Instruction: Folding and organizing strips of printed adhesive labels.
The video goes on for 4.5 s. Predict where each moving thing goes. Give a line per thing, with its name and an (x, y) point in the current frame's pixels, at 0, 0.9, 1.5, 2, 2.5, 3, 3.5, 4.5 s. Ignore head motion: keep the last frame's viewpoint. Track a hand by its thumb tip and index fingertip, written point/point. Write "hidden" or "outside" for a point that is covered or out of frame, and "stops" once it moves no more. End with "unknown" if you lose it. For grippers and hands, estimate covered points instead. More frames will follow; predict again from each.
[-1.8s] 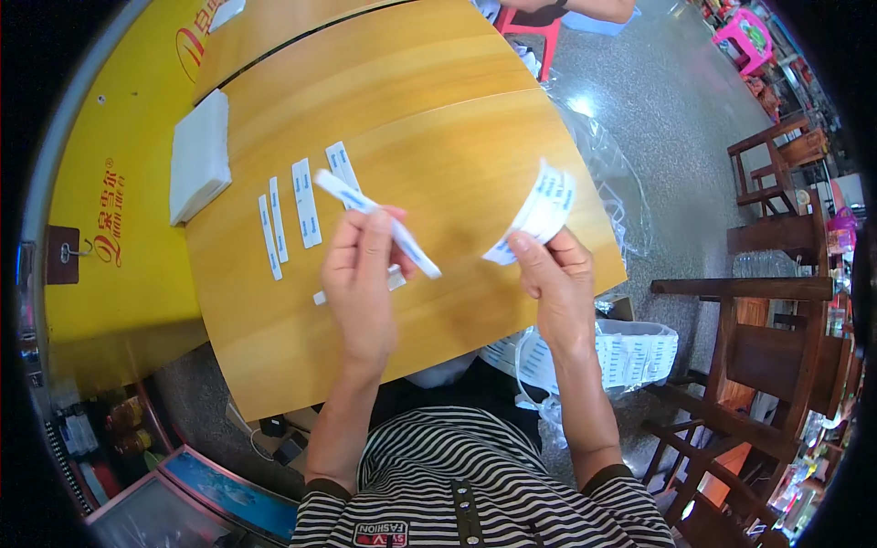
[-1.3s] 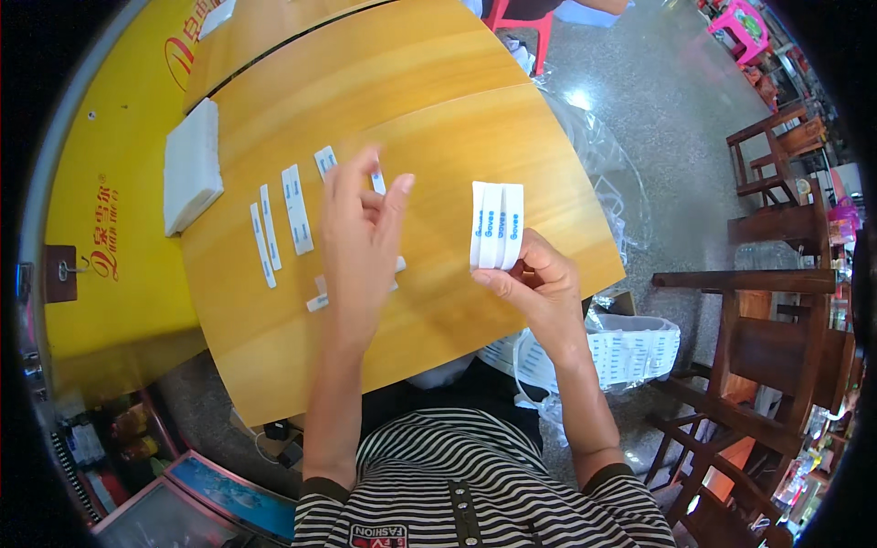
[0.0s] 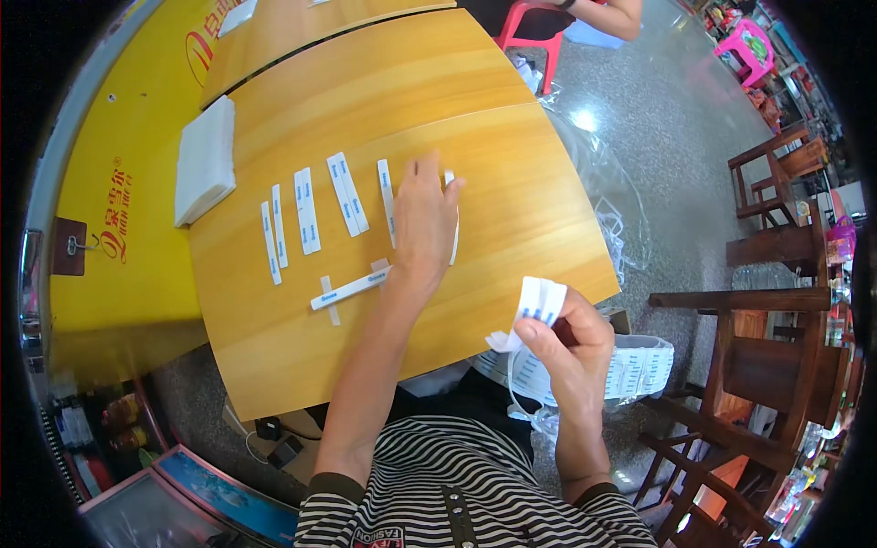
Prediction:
white label strip with blue logos: (528, 307) (522, 271) (517, 280) (505, 265) stops
white label strip with blue logos: (541, 304) (531, 272) (584, 276) (532, 279) (328, 285) (371, 346) (351, 328) (385, 370)
white label strip with blue logos: (554, 304) (539, 273) (593, 271) (543, 272) (657, 252) (507, 174) (483, 181) (483, 181)
left hand: (460, 179)/(451, 176) (528, 315)/(519, 314) (523, 280)/(507, 282) (533, 250)/(532, 269) (274, 237)/(296, 248) (335, 321)/(345, 327) (318, 324)/(329, 331) (378, 374)/(386, 372)
right hand: (514, 321)/(524, 317) (532, 275)/(517, 272) (596, 252)/(597, 256) (537, 275)/(544, 273) (641, 258)/(643, 256) (484, 150)/(501, 152) (370, 347)/(370, 317) (402, 385)/(385, 355)

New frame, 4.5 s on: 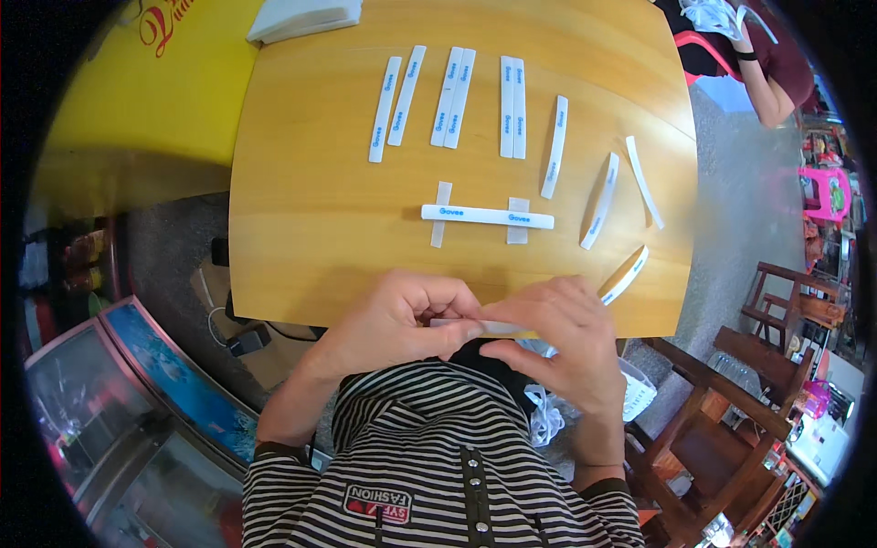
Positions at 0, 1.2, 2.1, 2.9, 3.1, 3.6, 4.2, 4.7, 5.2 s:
white label strip with blue logos: (603, 201) (603, 201) (603, 201) (603, 201) (603, 201) (603, 201) (600, 201) (560, 219) (540, 252)
white label strip with blue logos: (482, 326) (480, 223) (480, 222) (482, 223) (479, 222) (475, 222) (481, 216) stops
left hand: (474, 329)/(480, 327) (421, 259)/(425, 211) (421, 257)/(429, 211) (430, 228)/(434, 205) (426, 228)/(430, 205) (421, 232)/(427, 204) (509, 232)/(534, 211) (522, 237)/(528, 218) (481, 287)/(493, 251)
right hand: (490, 348)/(497, 313) (483, 235)/(485, 208) (482, 230)/(486, 211) (515, 236)/(519, 204) (521, 236)/(527, 208) (540, 228)/(545, 198) (584, 211)/(610, 195) (556, 248)/(561, 239) (508, 262)/(509, 258)

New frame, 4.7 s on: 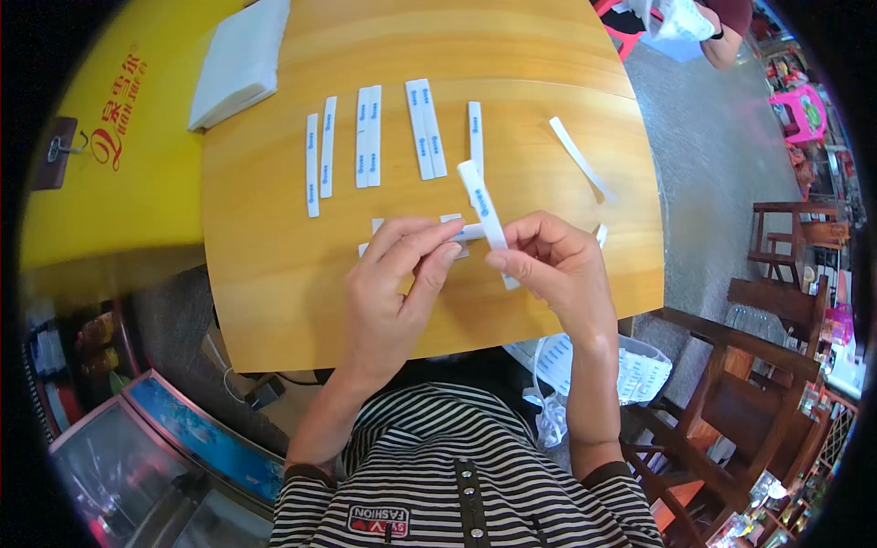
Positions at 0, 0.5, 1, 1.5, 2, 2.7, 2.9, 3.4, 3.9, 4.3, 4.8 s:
white label strip with blue logos: (476, 137) (476, 137) (476, 137) (476, 137) (476, 137) (476, 137) (476, 137) (476, 137) (476, 137) (484, 151) (503, 205)
white label strip with blue logos: (489, 225) (465, 264) (423, 321) (413, 254) (401, 241) (407, 244) (409, 244) (419, 241) stops
left hand: (454, 252)/(455, 233) (423, 310)/(430, 273) (413, 328)/(423, 330) (382, 300)/(359, 247) (382, 299)/(366, 245) (391, 264)/(383, 228) (389, 256)/(384, 235) (387, 256)/(383, 239) (385, 258)/(381, 240) (389, 264)/(380, 231) (413, 287)/(407, 246)
right hand: (491, 254)/(497, 244) (440, 281)/(444, 276) (445, 331)/(433, 307) (426, 268)/(421, 237) (413, 253)/(406, 228) (413, 254)/(411, 235) (417, 255)/(414, 235) (463, 250)/(456, 219) (474, 234)/(479, 209) (479, 167)/(503, 145) (489, 202)/(493, 203)

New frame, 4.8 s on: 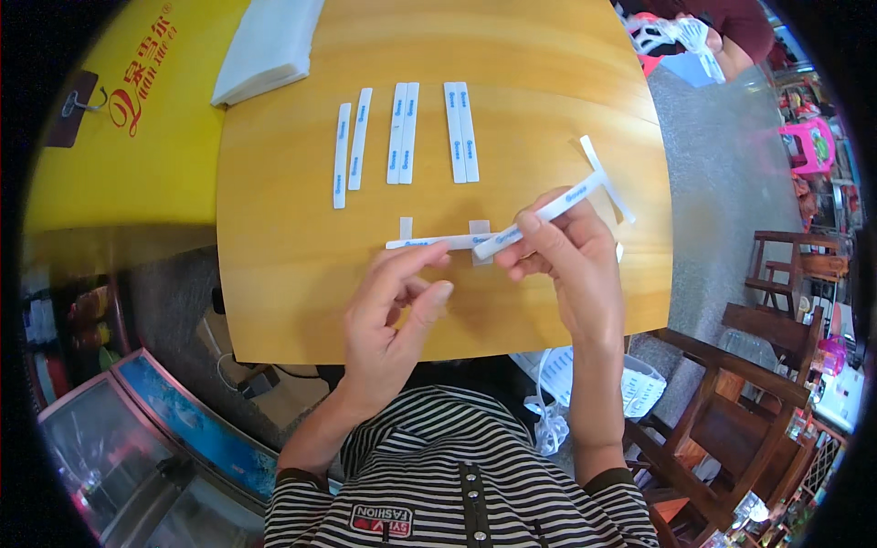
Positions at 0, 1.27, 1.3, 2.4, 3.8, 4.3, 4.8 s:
white label strip with blue logos: (540, 216) (438, 247) (437, 247) (446, 247) (453, 241) stops
left hand: (440, 288)/(439, 246) (402, 299)/(389, 244) (403, 298)/(390, 244) (423, 260)/(420, 232) (408, 260)/(406, 227) (429, 278)/(438, 254) (467, 303)/(481, 283)
right hand: (524, 212)/(526, 212) (449, 264)/(451, 232) (448, 262)/(451, 230) (448, 257)/(447, 229) (608, 192)/(617, 178) (608, 193)/(612, 191) (622, 184)/(628, 180)

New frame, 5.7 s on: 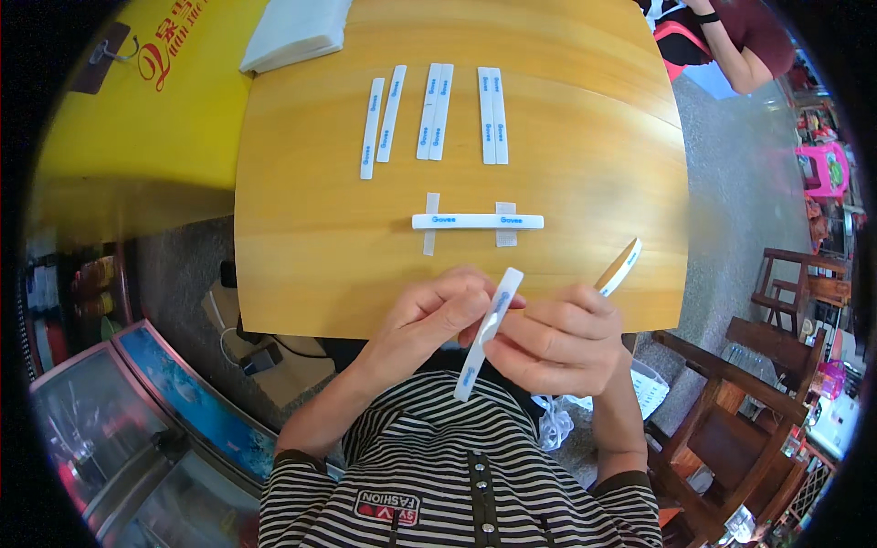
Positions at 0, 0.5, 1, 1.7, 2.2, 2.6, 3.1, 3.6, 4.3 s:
white label strip with blue logos: (486, 333) (467, 277) (476, 261) (476, 265) (482, 225) (481, 225) (476, 227) stops
left hand: (477, 295)/(507, 308) (454, 271)/(458, 263) (429, 273)/(440, 259) (429, 269)/(438, 262) (419, 270)/(414, 221) unknown
right hand: (509, 340)/(501, 347) (488, 299)/(488, 271) (486, 277)/(478, 244) (474, 276)/(466, 245) (474, 238)/(472, 210) (473, 235)/(472, 212) (470, 237)/(471, 215) (488, 239)/(490, 210) (516, 234)/(516, 205)

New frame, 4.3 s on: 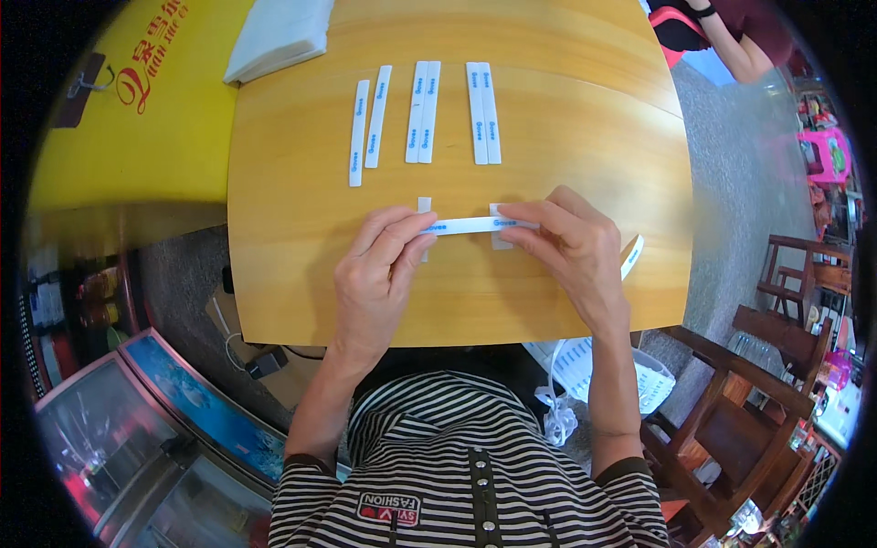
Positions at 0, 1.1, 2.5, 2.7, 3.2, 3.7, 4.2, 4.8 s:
white label strip with blue logos: (632, 258) (605, 283) (467, 237) (462, 232) (461, 228) (460, 227) (464, 228) (468, 227)
left hand: (428, 238)/(430, 216) (474, 269)/(498, 212) (423, 288)/(397, 228) (424, 284)/(406, 224) (427, 283)/(408, 223) (422, 283)/(408, 224) (418, 237)/(422, 215) (416, 239)/(419, 217)
right hand: (512, 235)/(510, 206) (613, 289)/(607, 267) (480, 251)/(478, 221) (474, 246)/(472, 216) (470, 241)/(470, 214) (468, 238)/(471, 216) (472, 241)/(471, 210) (521, 237)/(524, 210)

